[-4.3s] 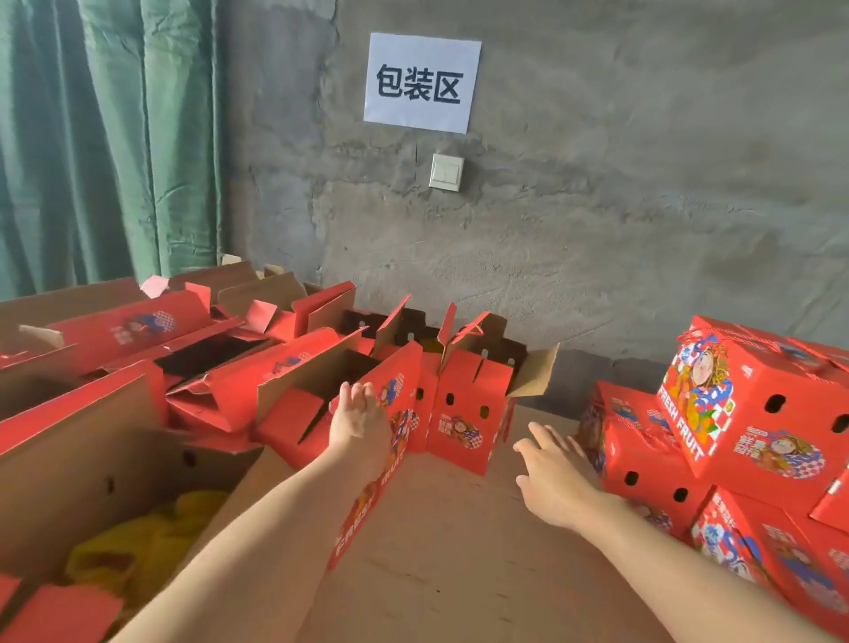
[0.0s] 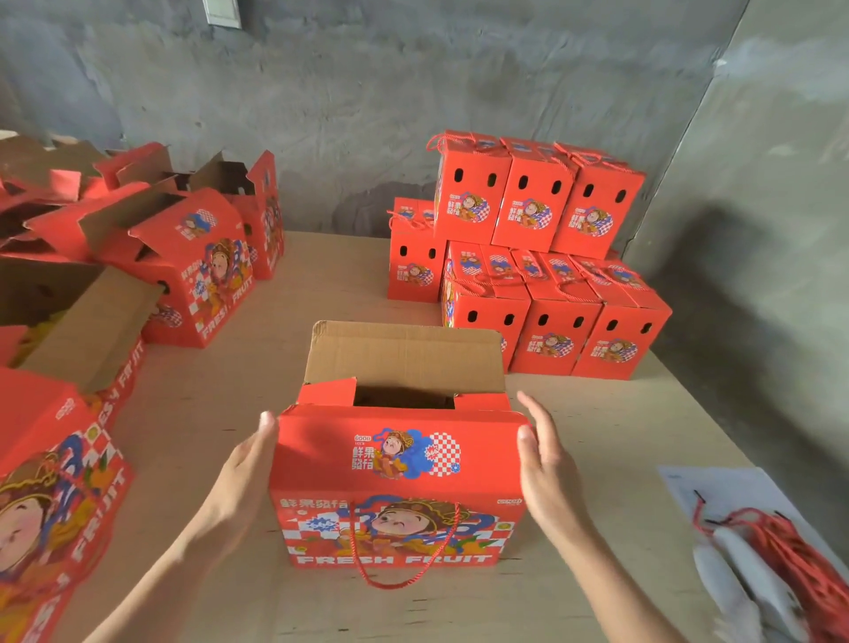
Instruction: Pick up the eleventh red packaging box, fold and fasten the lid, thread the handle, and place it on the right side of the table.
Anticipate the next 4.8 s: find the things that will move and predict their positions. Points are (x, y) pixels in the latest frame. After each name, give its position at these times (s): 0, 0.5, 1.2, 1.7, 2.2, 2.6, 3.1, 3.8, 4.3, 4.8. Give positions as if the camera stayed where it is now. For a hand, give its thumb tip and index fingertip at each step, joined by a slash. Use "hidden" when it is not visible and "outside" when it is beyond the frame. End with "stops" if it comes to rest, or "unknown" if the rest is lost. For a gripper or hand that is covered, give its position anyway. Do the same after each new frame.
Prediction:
left hand: (281, 411)/(313, 423) (301, 416)/(313, 422) (300, 410)/(305, 420) (306, 417)/(294, 416) (299, 415)/(290, 389) (299, 416)/(280, 375) (345, 429)/(322, 379) (356, 420)/(344, 375) (358, 419)/(347, 375) (404, 426)/(387, 370)
right hand: (518, 425)/(507, 396) (509, 434)/(502, 425) (505, 425)/(502, 429) (502, 430)/(509, 432) (499, 421)/(487, 424) (494, 423)/(516, 365) (481, 439)/(484, 391) (500, 420)/(484, 393) (497, 419)/(484, 392) (463, 415)/(439, 389)

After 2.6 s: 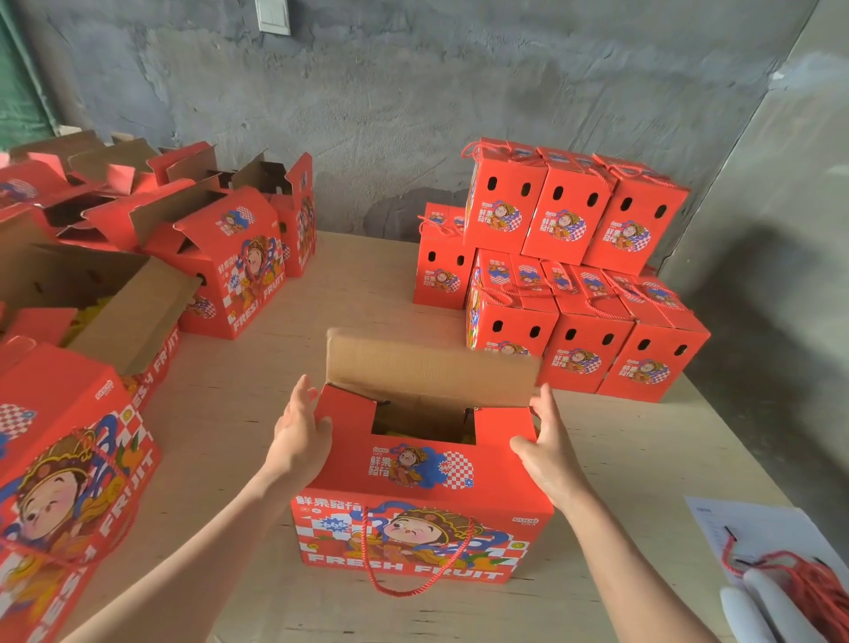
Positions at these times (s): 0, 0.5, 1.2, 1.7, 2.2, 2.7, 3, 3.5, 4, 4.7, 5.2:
red fruit box with rope handles: (422, 484) (423, 487) (421, 484) (420, 483) (421, 482) (424, 480) (426, 480) (431, 481) (463, 520) (464, 547) (453, 537)
left hand: (319, 414)/(303, 372) (363, 431)/(344, 379) (375, 423)/(366, 377) (377, 422)/(368, 377) (422, 433)/(409, 375) (419, 420)/(410, 373) (410, 419)/(413, 380) (426, 466)/(441, 423) (382, 431)/(351, 480) (409, 374)/(409, 390) (394, 446)/(396, 433)
right hand: (514, 437)/(540, 379) (500, 453)/(505, 404) (520, 434)/(505, 406) (517, 434)/(505, 405) (483, 426)/(459, 398) (480, 438)/(462, 409) (490, 419)/(465, 401) (489, 447)/(484, 408) (518, 493)/(521, 527) (450, 378)/(431, 388) (445, 304)/(443, 309)

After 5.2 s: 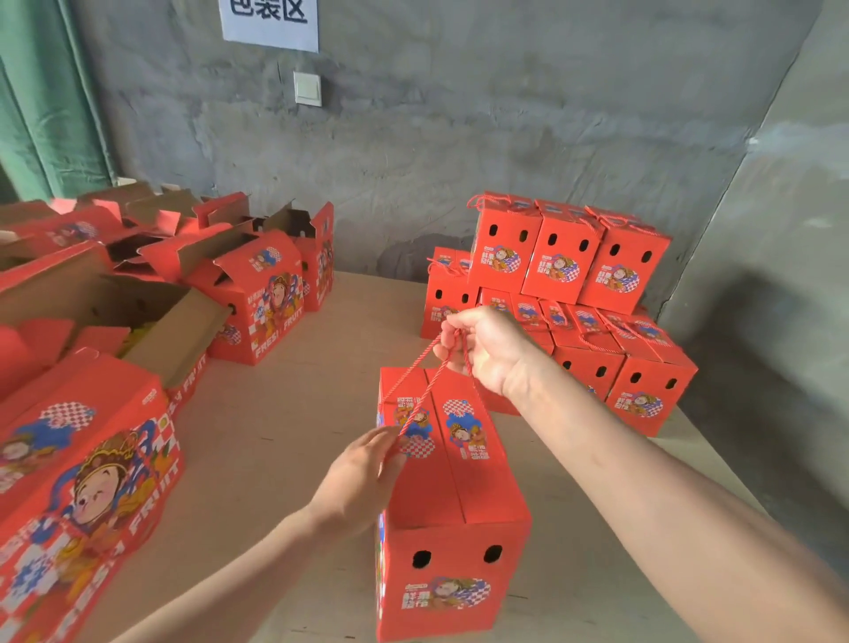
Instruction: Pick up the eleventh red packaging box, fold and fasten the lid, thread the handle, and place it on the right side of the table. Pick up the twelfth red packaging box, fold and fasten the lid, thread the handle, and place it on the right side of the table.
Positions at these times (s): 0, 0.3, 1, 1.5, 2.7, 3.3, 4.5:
red fruit box with rope handles: (444, 504) (466, 411) (417, 435) (412, 427) (450, 337) (448, 344) (448, 344)
red fruit box with rope handles: (77, 477) (77, 477) (77, 477) (77, 477) hidden (53, 507) (111, 509)
left hand: (398, 449)/(400, 440) (402, 358)/(408, 349) (391, 436)/(391, 406) (364, 424)/(369, 445) (415, 355)/(429, 326) (80, 347)/(91, 335) outside
right hand: (444, 325)/(441, 327) (444, 189)/(443, 190) (415, 316)/(415, 328) (413, 511)/(393, 439) (431, 366)/(434, 322) (200, 405)/(201, 385) (90, 504)/(132, 415)

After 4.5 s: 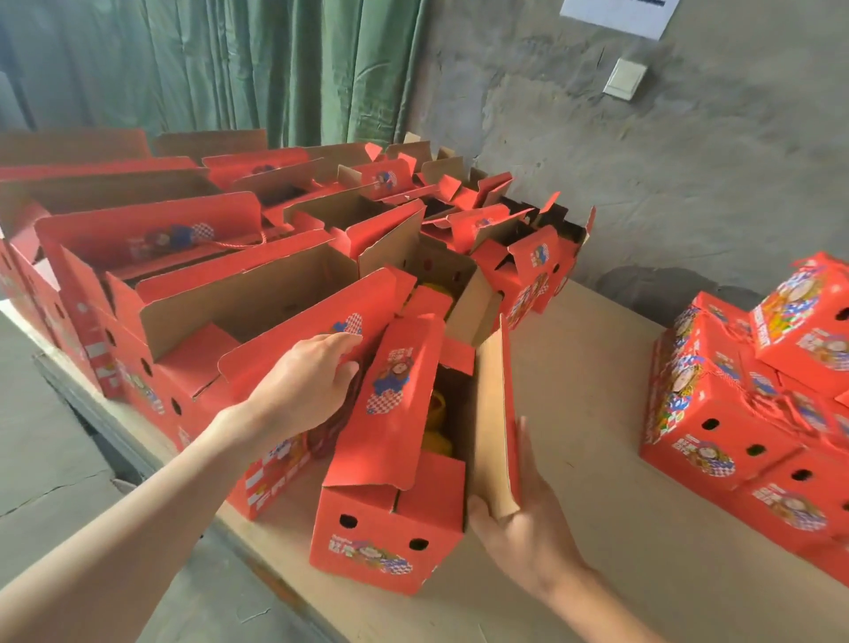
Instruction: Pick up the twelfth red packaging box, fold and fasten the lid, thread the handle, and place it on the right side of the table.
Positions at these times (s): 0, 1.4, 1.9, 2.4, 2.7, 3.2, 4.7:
red fruit box with rope handles: (405, 457) hidden hidden (722, 622) (708, 617) (699, 612) (697, 622)
red fruit box with rope handles: (252, 378) (429, 415) stops

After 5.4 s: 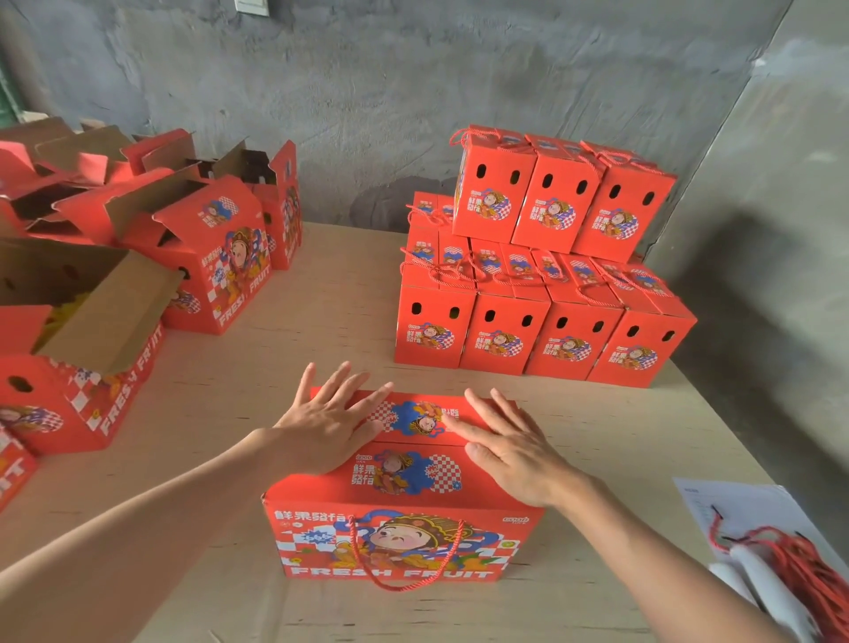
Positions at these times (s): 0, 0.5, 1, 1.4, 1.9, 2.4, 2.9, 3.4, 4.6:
red fruit box with rope handles: (403, 491) (408, 491) (434, 482) (448, 511) (456, 527) (452, 551) (467, 473) (501, 264) (437, 168)
left hand: (383, 418)/(390, 372) (339, 410)/(300, 372) (395, 451)/(381, 401) (376, 448)/(374, 509) (365, 384)/(372, 362) (379, 393)/(391, 395) (406, 421)/(410, 413) (503, 244)/(482, 193) (426, 193)/(425, 156)
right hand: (467, 438)/(445, 414) (476, 429)/(452, 406) (479, 459)/(481, 416) (510, 479)/(499, 524) (499, 386)/(479, 387) (445, 350)/(432, 360) (458, 290)/(454, 299) (490, 18)/(488, 14) (427, 158)/(435, 151)

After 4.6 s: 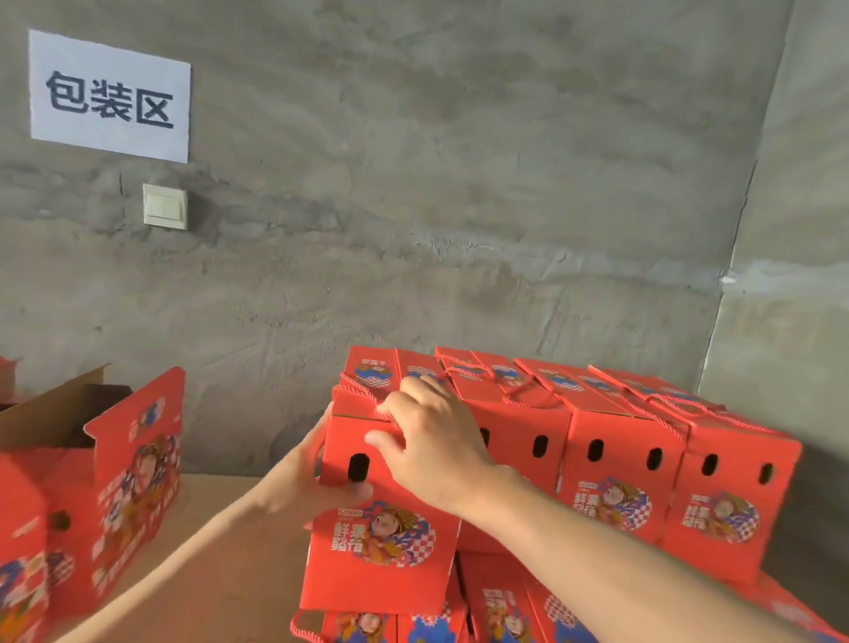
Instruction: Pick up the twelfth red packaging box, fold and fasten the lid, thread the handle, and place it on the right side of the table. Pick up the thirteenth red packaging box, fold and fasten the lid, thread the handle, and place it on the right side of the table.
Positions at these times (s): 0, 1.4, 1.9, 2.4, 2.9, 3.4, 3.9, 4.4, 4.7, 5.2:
red fruit box with rope handles: (387, 491) (409, 452) (398, 444) (400, 470) stops
left hand: (368, 494)/(368, 415) (337, 516)/(371, 432) (231, 582)/(278, 475) unknown
right hand: (368, 433)/(386, 415) (461, 465)/(412, 402) (452, 470)/(405, 402) unknown

